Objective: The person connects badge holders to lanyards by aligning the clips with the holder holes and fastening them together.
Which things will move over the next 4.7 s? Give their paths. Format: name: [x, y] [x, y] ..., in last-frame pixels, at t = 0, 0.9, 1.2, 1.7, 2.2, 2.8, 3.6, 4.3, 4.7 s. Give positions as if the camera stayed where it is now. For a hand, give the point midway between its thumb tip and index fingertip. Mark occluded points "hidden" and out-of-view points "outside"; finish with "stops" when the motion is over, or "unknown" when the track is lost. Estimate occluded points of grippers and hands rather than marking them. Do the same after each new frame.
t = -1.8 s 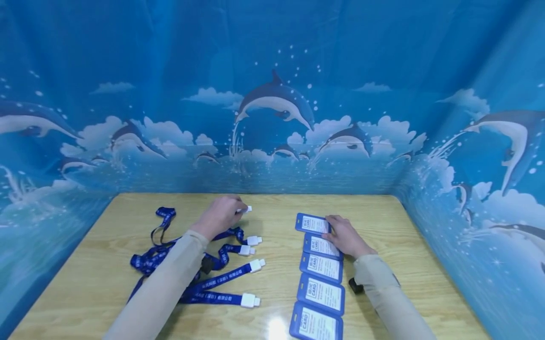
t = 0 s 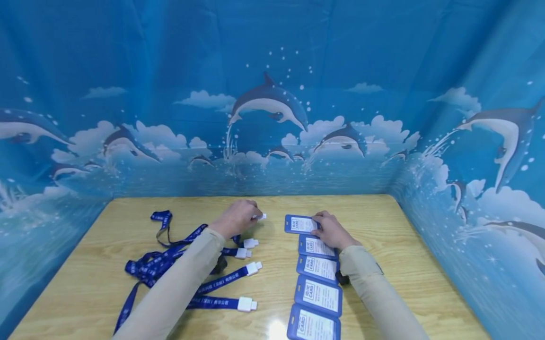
blue lanyard with white clip: [189, 237] [198, 233] stops
left hand: [260, 221] [270, 227] [272, 227] [274, 228] [275, 230] [266, 221] [251, 243] [250, 237] [254, 236]
right hand: [311, 224] [306, 225] [305, 225] [304, 226] [303, 225] [305, 220] [323, 247] [320, 243] [316, 252]

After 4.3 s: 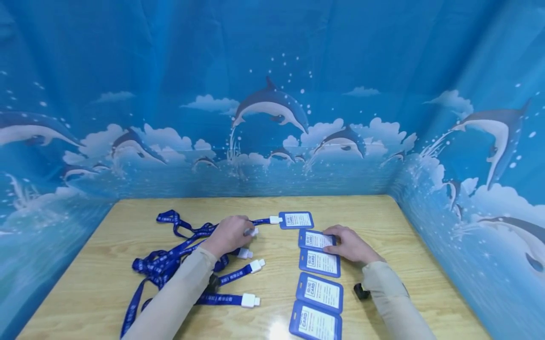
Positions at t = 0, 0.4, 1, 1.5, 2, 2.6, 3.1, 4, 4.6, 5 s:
blue badge holder: [318, 241] [313, 248] [309, 238] [307, 238] [302, 238] [300, 238] [297, 238] stops
blue lanyard with white clip: [178, 251] [178, 251] [180, 251] [182, 250] [185, 248] [190, 246] [193, 245] stops
blue lanyard with white clip: [220, 263] [220, 263] [220, 263] hidden hidden hidden hidden hidden [186, 266] [185, 266]
left hand: [253, 236] [257, 235] [261, 233] [264, 235] [268, 237] [273, 240] [275, 241] [276, 239] [250, 255] [247, 257]
right hand: [321, 242] [317, 250] [314, 239] [315, 238] [311, 237] [308, 237] [306, 236] [305, 236] [312, 233] [326, 244]

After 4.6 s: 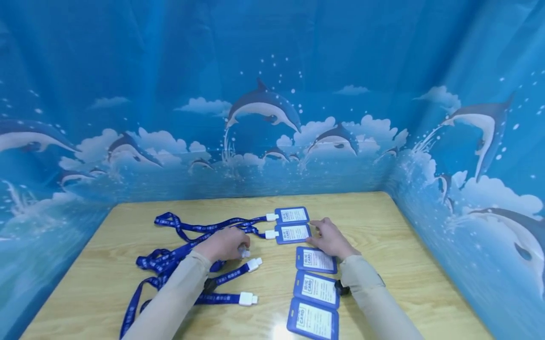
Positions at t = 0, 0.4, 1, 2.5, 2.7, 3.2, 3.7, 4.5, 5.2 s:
blue badge holder: [317, 260] [317, 260] [316, 260] [304, 254] [302, 254] [300, 255] [299, 255] stops
blue lanyard with white clip: [181, 264] [181, 265] [181, 265] [188, 265] [192, 262] [195, 262] [198, 261] [203, 260] [204, 260]
left hand: [247, 254] [244, 256] [248, 255] [263, 252] [267, 254] [272, 257] stops
right hand: [308, 231] [322, 242] [327, 255] [316, 257] [313, 256] [311, 256] [310, 256] [299, 253] [299, 251]

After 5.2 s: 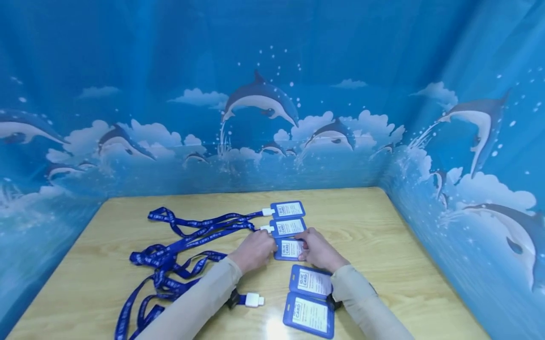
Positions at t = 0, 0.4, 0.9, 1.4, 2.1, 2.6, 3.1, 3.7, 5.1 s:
blue badge holder: [312, 282] [312, 282] [312, 282] [308, 276] [308, 276] [303, 270] stops
blue lanyard with white clip: [227, 272] [227, 272] [227, 272] [181, 286] [182, 285] [186, 285] [191, 287] stops
left hand: [271, 254] [273, 248] [267, 242] [255, 266] [257, 263] [268, 267] [275, 271] stops
right hand: [296, 247] [296, 243] [301, 247] [313, 271] [316, 277] [311, 272] [309, 271] [309, 271] [313, 265]

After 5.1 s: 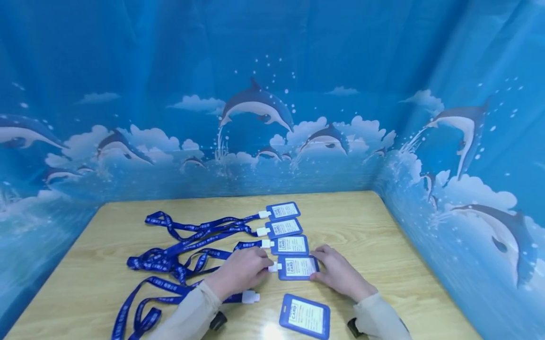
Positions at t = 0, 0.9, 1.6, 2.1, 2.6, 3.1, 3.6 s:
blue badge holder: [305, 316] [304, 310] [296, 301] stops
blue lanyard with white clip: [172, 300] [172, 298] [180, 296] stops
left hand: [271, 273] [255, 301] [268, 302] [270, 305] stops
right hand: [309, 266] [312, 314] [304, 304] stops

